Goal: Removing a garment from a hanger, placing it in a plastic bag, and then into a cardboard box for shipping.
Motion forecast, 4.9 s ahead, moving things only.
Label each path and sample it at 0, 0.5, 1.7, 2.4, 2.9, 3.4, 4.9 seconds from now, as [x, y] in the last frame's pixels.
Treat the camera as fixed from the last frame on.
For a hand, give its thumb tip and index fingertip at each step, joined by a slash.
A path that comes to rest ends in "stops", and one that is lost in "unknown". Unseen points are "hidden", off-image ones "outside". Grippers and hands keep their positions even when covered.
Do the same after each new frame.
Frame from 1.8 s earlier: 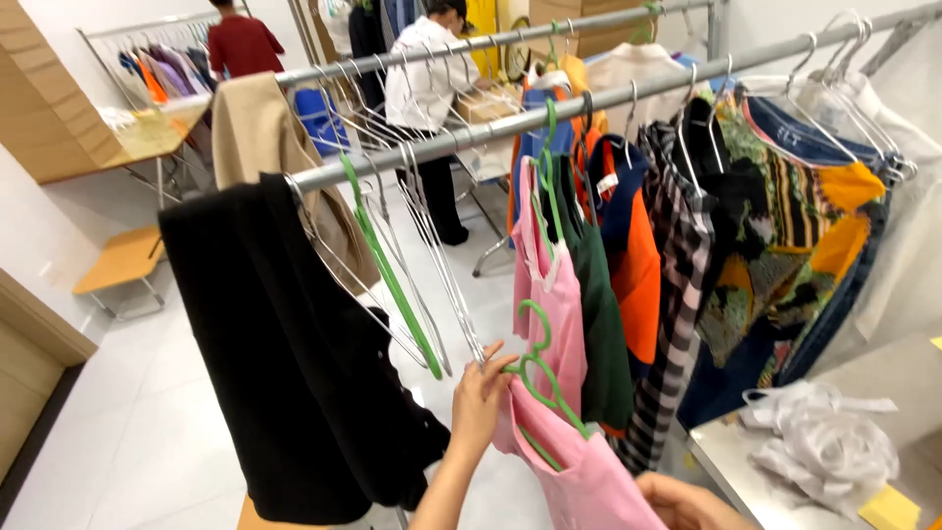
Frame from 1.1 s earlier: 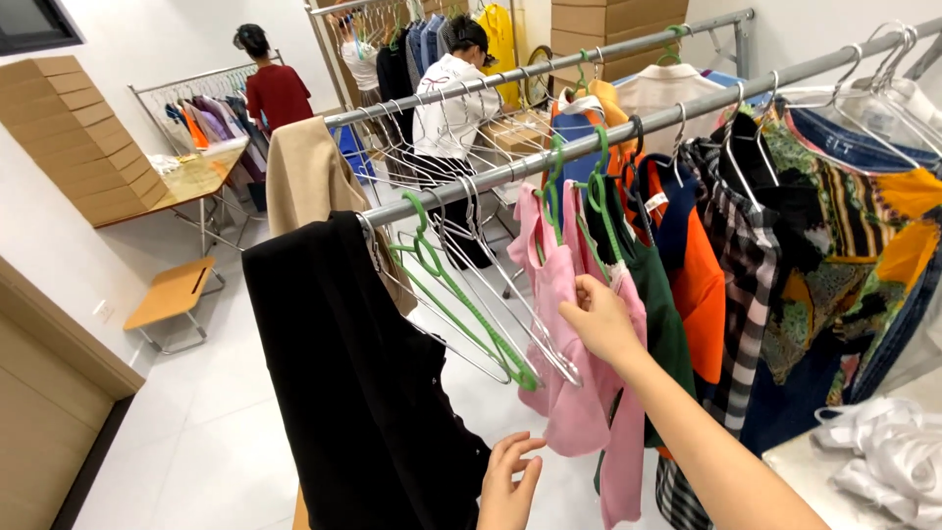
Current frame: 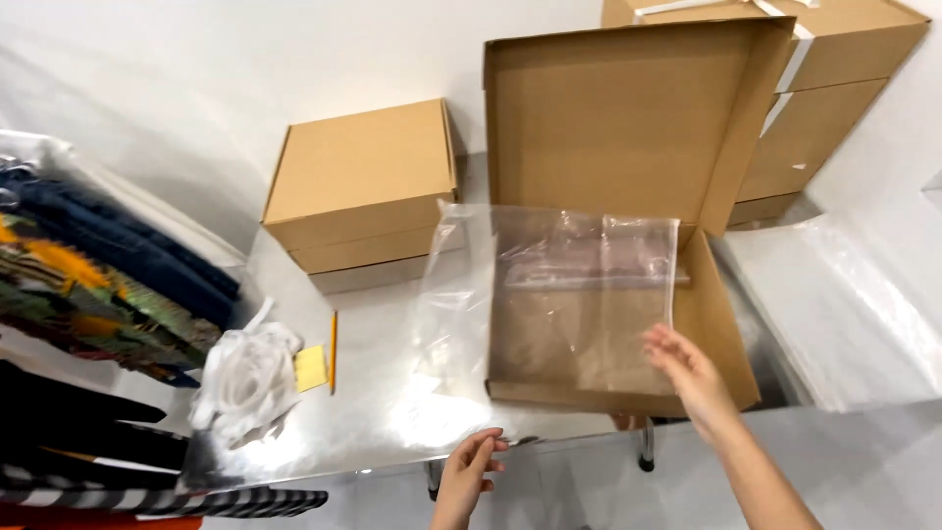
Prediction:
clear plastic zip bag: [548, 299] [538, 303] [620, 325] [631, 350] [625, 358] [626, 372] [612, 369]
left hand: [484, 433]/[499, 432] [583, 398]/[599, 401] [467, 376]/[469, 374] [450, 410]/[460, 452] [462, 381]/[471, 393] [458, 371]/[472, 379] [453, 313]/[462, 326]
right hand: [646, 356]/[647, 332] [645, 340]/[644, 343] [761, 364]/[752, 365] [790, 381]/[780, 381] [786, 359]/[778, 361] [778, 343]/[775, 354] [744, 294]/[738, 295]

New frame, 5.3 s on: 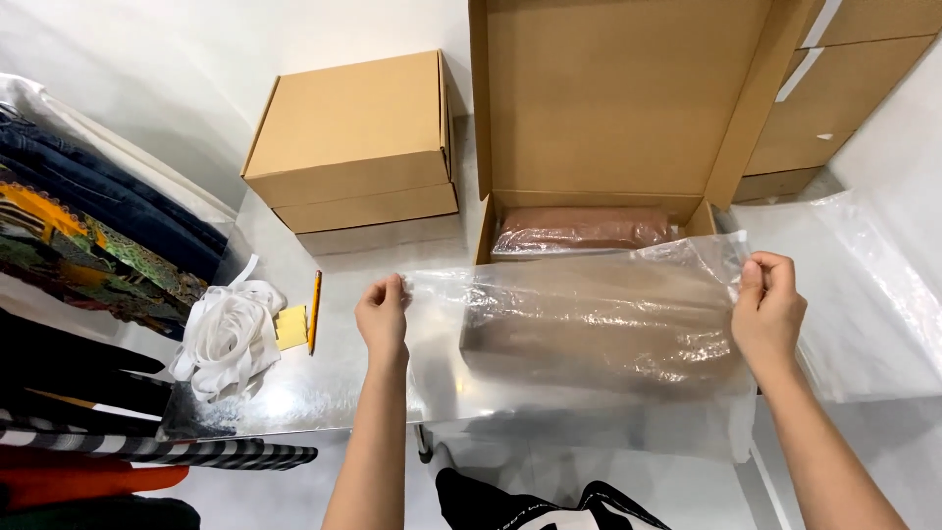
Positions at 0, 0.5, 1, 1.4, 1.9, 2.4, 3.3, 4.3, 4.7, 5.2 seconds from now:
clear plastic zip bag: [577, 346] [579, 344] [580, 355] [596, 353] [588, 336] [559, 288] [591, 343] [611, 380] [610, 299] [550, 309]
left hand: [395, 278]/[404, 281] [383, 282]/[390, 293] [626, 247]/[616, 237] [632, 246]/[630, 243] [579, 221]/[575, 220] [418, 176]/[425, 180] [472, 368]/[467, 371] [459, 354]/[469, 351] [405, 267]/[418, 275] [440, 289]/[441, 294]
right hand: [755, 266]/[751, 266] [767, 258]/[763, 261] [662, 267]/[651, 268] [643, 228]/[640, 237] [623, 249]/[626, 266] [729, 224]/[722, 239] [772, 283]/[747, 285] [755, 357]/[745, 344] [794, 272]/[783, 240] [634, 264]/[641, 244]

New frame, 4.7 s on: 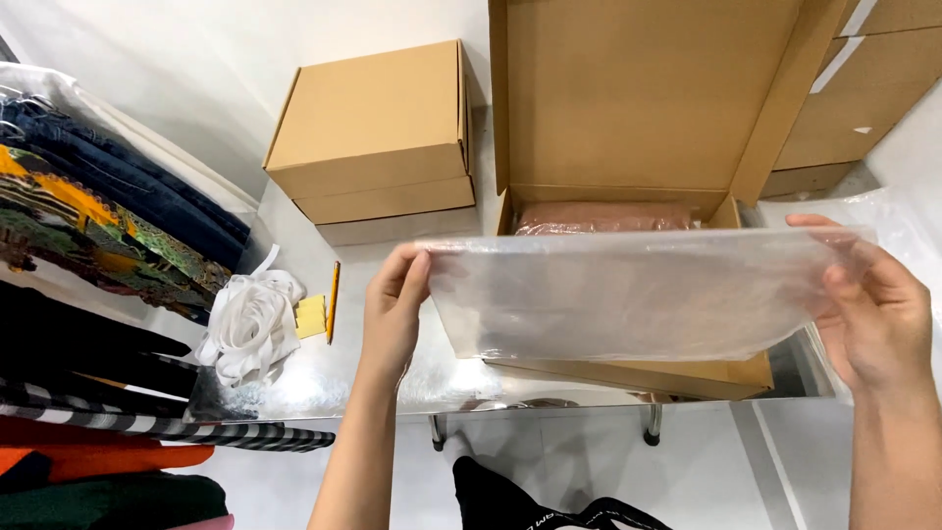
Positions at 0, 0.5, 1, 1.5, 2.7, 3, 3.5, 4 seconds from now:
clear plastic zip bag: [633, 294] [571, 304] [566, 334] [576, 342] [866, 304] [854, 313] [840, 315] [855, 308]
left hand: [428, 258]/[441, 266] [460, 280]/[461, 285] [460, 347]/[461, 356] [474, 380]/[477, 389] [819, 214]/[787, 220] [780, 236]/[774, 245] [757, 247]/[750, 242] [888, 257]/[924, 233]
right hand: [829, 271]/[818, 237] [658, 259]/[666, 238] [657, 293]/[656, 294] [673, 306]/[686, 274] outside outside [913, 325]/[940, 299] [915, 296]/[938, 259]

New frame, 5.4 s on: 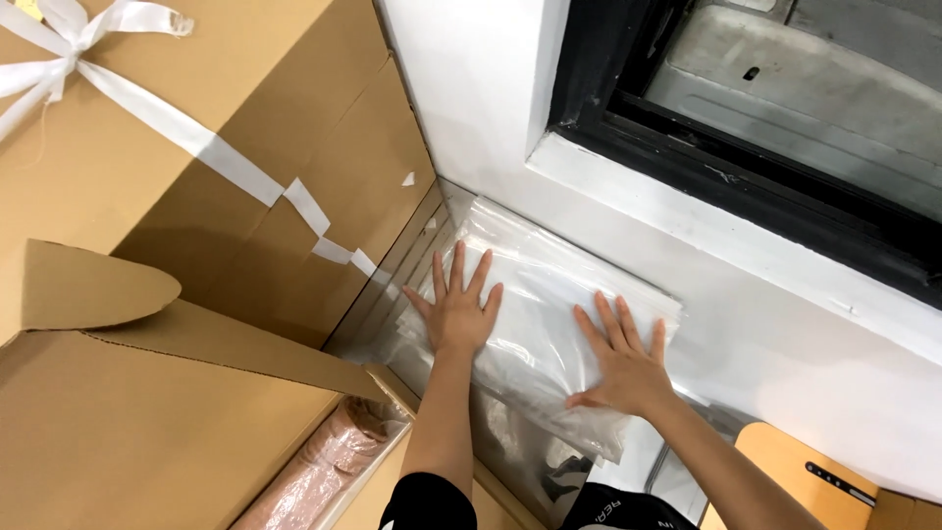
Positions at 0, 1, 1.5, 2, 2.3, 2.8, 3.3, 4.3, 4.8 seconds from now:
clear plastic zip bag: [324, 471] [324, 471] [324, 471] [320, 493] [307, 514] [317, 510] outside outside outside
rolled brown garment: [313, 468] [313, 468] [313, 468] [319, 469] [308, 479] [336, 473] [334, 489] [326, 478] [326, 478]
left hand: [499, 285]/[489, 254] [436, 454]/[439, 431] outside outside outside outside outside outside outside
right hand: [559, 405]/[574, 312] [552, 432]/[505, 412] [465, 456]/[440, 431] [424, 431]/[418, 400] [385, 442]/[395, 430] [382, 445]/[392, 428] [420, 502]/[418, 457] outside outside

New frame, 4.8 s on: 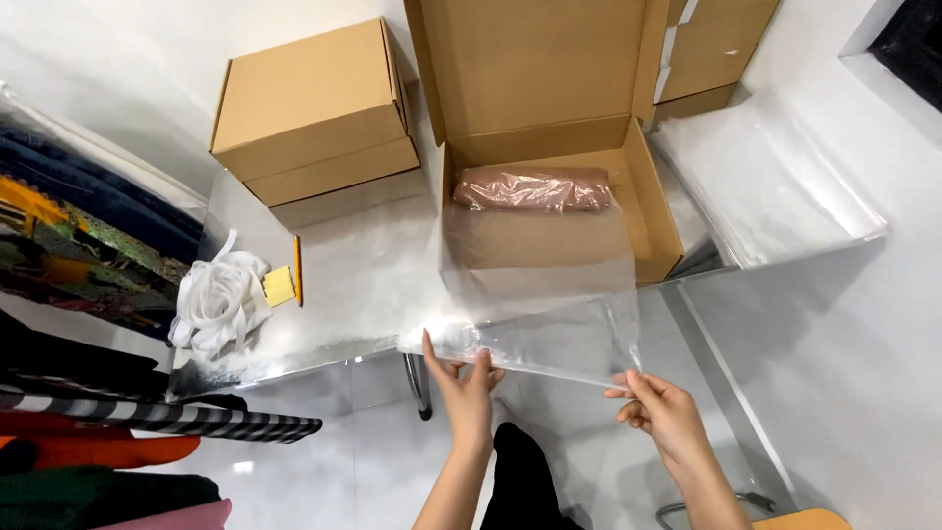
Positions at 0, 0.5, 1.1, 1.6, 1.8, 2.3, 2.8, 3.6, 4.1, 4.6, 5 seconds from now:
clear plastic zip bag: [533, 280] [557, 292] [561, 292] [563, 290] [553, 289] [563, 301] [568, 310] [576, 300] [584, 277] stops
left hand: [481, 350]/[424, 334] [447, 374]/[455, 379] [479, 398]/[483, 414] [471, 392]/[475, 415] [441, 387]/[439, 407] [448, 394]/[443, 417] [502, 408]/[530, 421] [527, 360]/[551, 343] [521, 297]/[551, 275] [518, 262]/[548, 239] [529, 300]/[572, 293]
right hand: [630, 371]/[615, 381] [698, 362]/[692, 370] [483, 396]/[484, 426] [503, 388]/[508, 423] [577, 376]/[578, 396] [703, 388]/[697, 415] [707, 384]/[699, 413] [706, 371]/[689, 407] [620, 347]/[610, 300] [625, 347]/[619, 345] [572, 244]/[562, 259]

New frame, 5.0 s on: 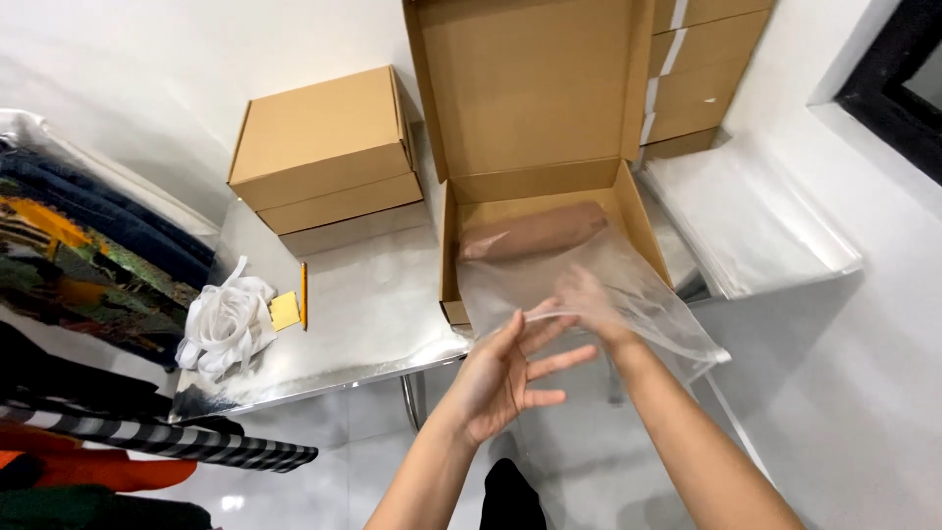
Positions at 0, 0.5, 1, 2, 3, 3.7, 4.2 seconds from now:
clear plastic zip bag: [574, 291] [583, 344] [582, 307] [579, 234] [484, 168] [462, 162] [466, 172]
rolled brown garment: [531, 233] [531, 233] [532, 226] [458, 129] [610, 96] [614, 110] [705, 252]
left hand: [523, 308]/[563, 304] [416, 233]/[437, 252] [433, 204]/[453, 206] [469, 143]/[474, 149] [337, 132]/[346, 146] [372, 140]/[352, 122] [671, 264]/[675, 266]
right hand: [566, 267]/[557, 282] [569, 255]/[573, 259] [556, 220]/[575, 250] [474, 157]/[490, 138] [667, 104]/[700, 98] [651, 129]/[697, 112] [778, 223]/[786, 208]

